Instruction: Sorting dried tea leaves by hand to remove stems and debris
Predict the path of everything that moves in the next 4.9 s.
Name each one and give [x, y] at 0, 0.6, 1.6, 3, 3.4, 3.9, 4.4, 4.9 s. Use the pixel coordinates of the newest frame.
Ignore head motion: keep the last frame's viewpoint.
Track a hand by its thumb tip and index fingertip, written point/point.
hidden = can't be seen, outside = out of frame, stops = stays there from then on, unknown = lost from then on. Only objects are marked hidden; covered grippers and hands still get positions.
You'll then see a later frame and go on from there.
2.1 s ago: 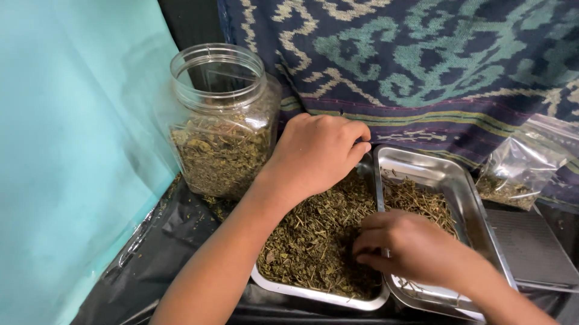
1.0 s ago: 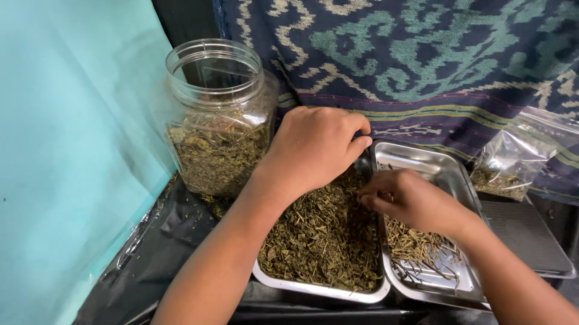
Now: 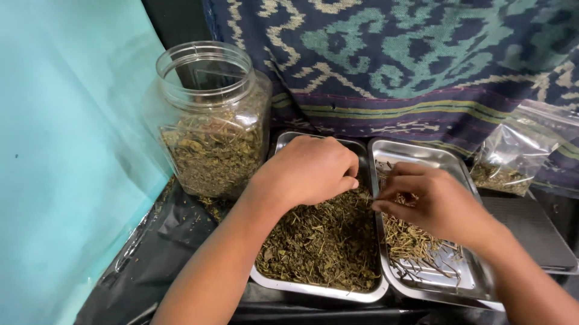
left hand: [354, 181]/[347, 181] [351, 177]/[348, 175] [348, 176]/[349, 165] [353, 146]/[348, 141] [358, 137]/[359, 125] [358, 127]/[357, 113] [356, 125]/[353, 119] [342, 168]/[339, 164]
right hand: [375, 210]/[377, 205] [348, 229]/[353, 220] [398, 222]/[393, 218] [320, 195]/[313, 174] [334, 197]/[318, 167] [339, 198]/[319, 182] [338, 203]/[334, 170] [339, 224]/[336, 208]

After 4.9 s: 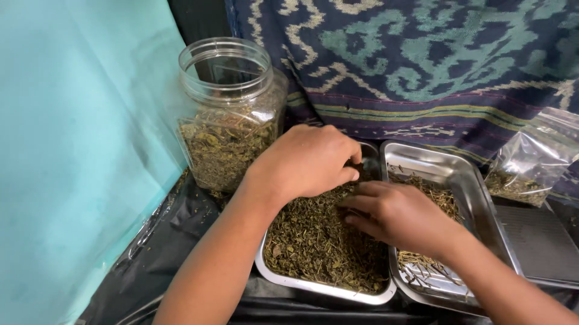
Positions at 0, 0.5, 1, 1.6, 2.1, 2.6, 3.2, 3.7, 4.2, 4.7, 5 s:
left hand: [355, 168]/[351, 164] [344, 174]/[344, 168] [345, 176]/[346, 160] [348, 177]/[348, 157] [346, 176]/[347, 157] [346, 178]/[347, 164] [347, 178]/[346, 164] [346, 178]/[346, 163] [343, 177]/[342, 166] [344, 173]/[344, 153] [342, 169]/[341, 150]
right hand: [349, 224]/[346, 208] [411, 220]/[402, 198] [363, 229]/[359, 211] [380, 223]/[374, 219] [374, 241]/[383, 241] [404, 228]/[401, 215] [382, 230]/[378, 222] [384, 225]/[387, 225] [413, 206]/[409, 181] [338, 198]/[336, 185] [347, 200]/[347, 191]

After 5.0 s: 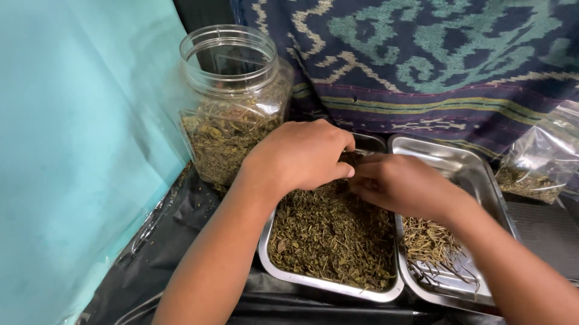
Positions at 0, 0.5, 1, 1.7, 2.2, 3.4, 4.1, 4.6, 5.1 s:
left hand: [349, 164]/[349, 143] [352, 167]/[350, 149] [351, 165]/[344, 150] [354, 168]/[344, 157] [354, 169]/[343, 160] [353, 176]/[343, 164] stops
right hand: [353, 195]/[354, 186] [387, 197]/[378, 173] [350, 202]/[340, 179] [371, 247]/[356, 195] [368, 238]/[342, 191] [375, 230]/[365, 205] [372, 257]/[372, 250] [371, 257]/[379, 250] [384, 242]/[380, 237]

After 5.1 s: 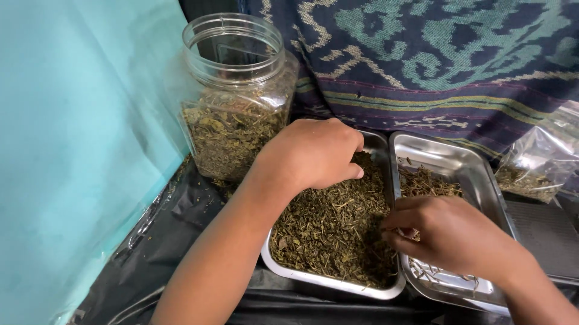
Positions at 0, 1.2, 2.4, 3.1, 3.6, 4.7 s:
left hand: [360, 172]/[348, 162] [359, 170]/[348, 156] [348, 148]/[339, 162] [324, 197]/[325, 205] [354, 196]/[354, 190] [333, 215]/[351, 216]
right hand: [387, 239]/[382, 234] [366, 202]/[367, 196] [330, 226]/[317, 196] [446, 191]/[436, 174] [455, 204]/[440, 179] [459, 211]/[439, 185]

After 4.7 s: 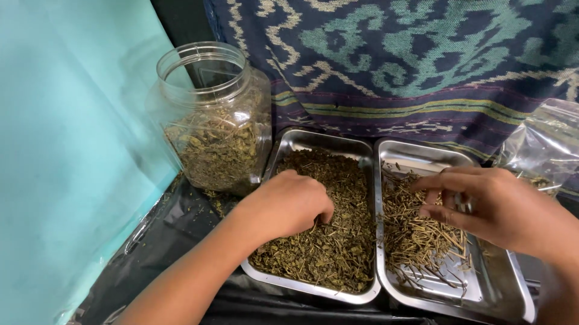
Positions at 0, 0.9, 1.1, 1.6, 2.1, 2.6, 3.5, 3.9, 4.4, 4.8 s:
left hand: [308, 220]/[327, 221] [355, 205]/[339, 229] [319, 207]/[304, 213] [336, 225]/[322, 217] [349, 222]/[337, 212] [363, 215]/[346, 216] [359, 123]/[344, 144] [239, 52]/[233, 59] [215, 65]/[216, 77] [238, 53]/[237, 58]
right hand: [432, 214]/[412, 189] [412, 241]/[414, 241] [450, 220]/[451, 202] [411, 236]/[430, 246] [402, 233]/[393, 222] [403, 224]/[397, 215] [421, 234]/[409, 218] [402, 230]/[404, 228] [390, 250]/[388, 233] [389, 249]/[399, 245]

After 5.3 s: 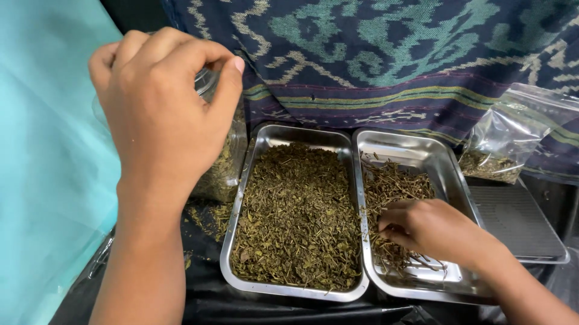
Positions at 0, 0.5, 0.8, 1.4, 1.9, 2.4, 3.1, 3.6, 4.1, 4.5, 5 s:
small dried tea leaf piece: hidden hidden hidden [392, 218] [390, 213] [397, 214] [210, 46] hidden hidden hidden hidden
left hand: [234, 56]/[228, 67] [249, 65]/[238, 76] [289, 87]/[275, 78] [392, 221]/[367, 215] [388, 212]/[375, 215] [398, 225]/[384, 212] [205, 53]/[199, 55] [188, 57]/[179, 51] [304, 90]/[290, 85] [388, 209]/[381, 192] [392, 196]/[386, 199]
right hand: [383, 237]/[386, 236] [382, 247]/[374, 239] [391, 229]/[392, 224] [399, 230]/[398, 224] [395, 221]/[393, 218] [396, 223]/[395, 216] [424, 208]/[412, 194] [422, 205]/[418, 200] [416, 204]/[413, 200] [396, 215]/[398, 211] [400, 214]/[403, 208]

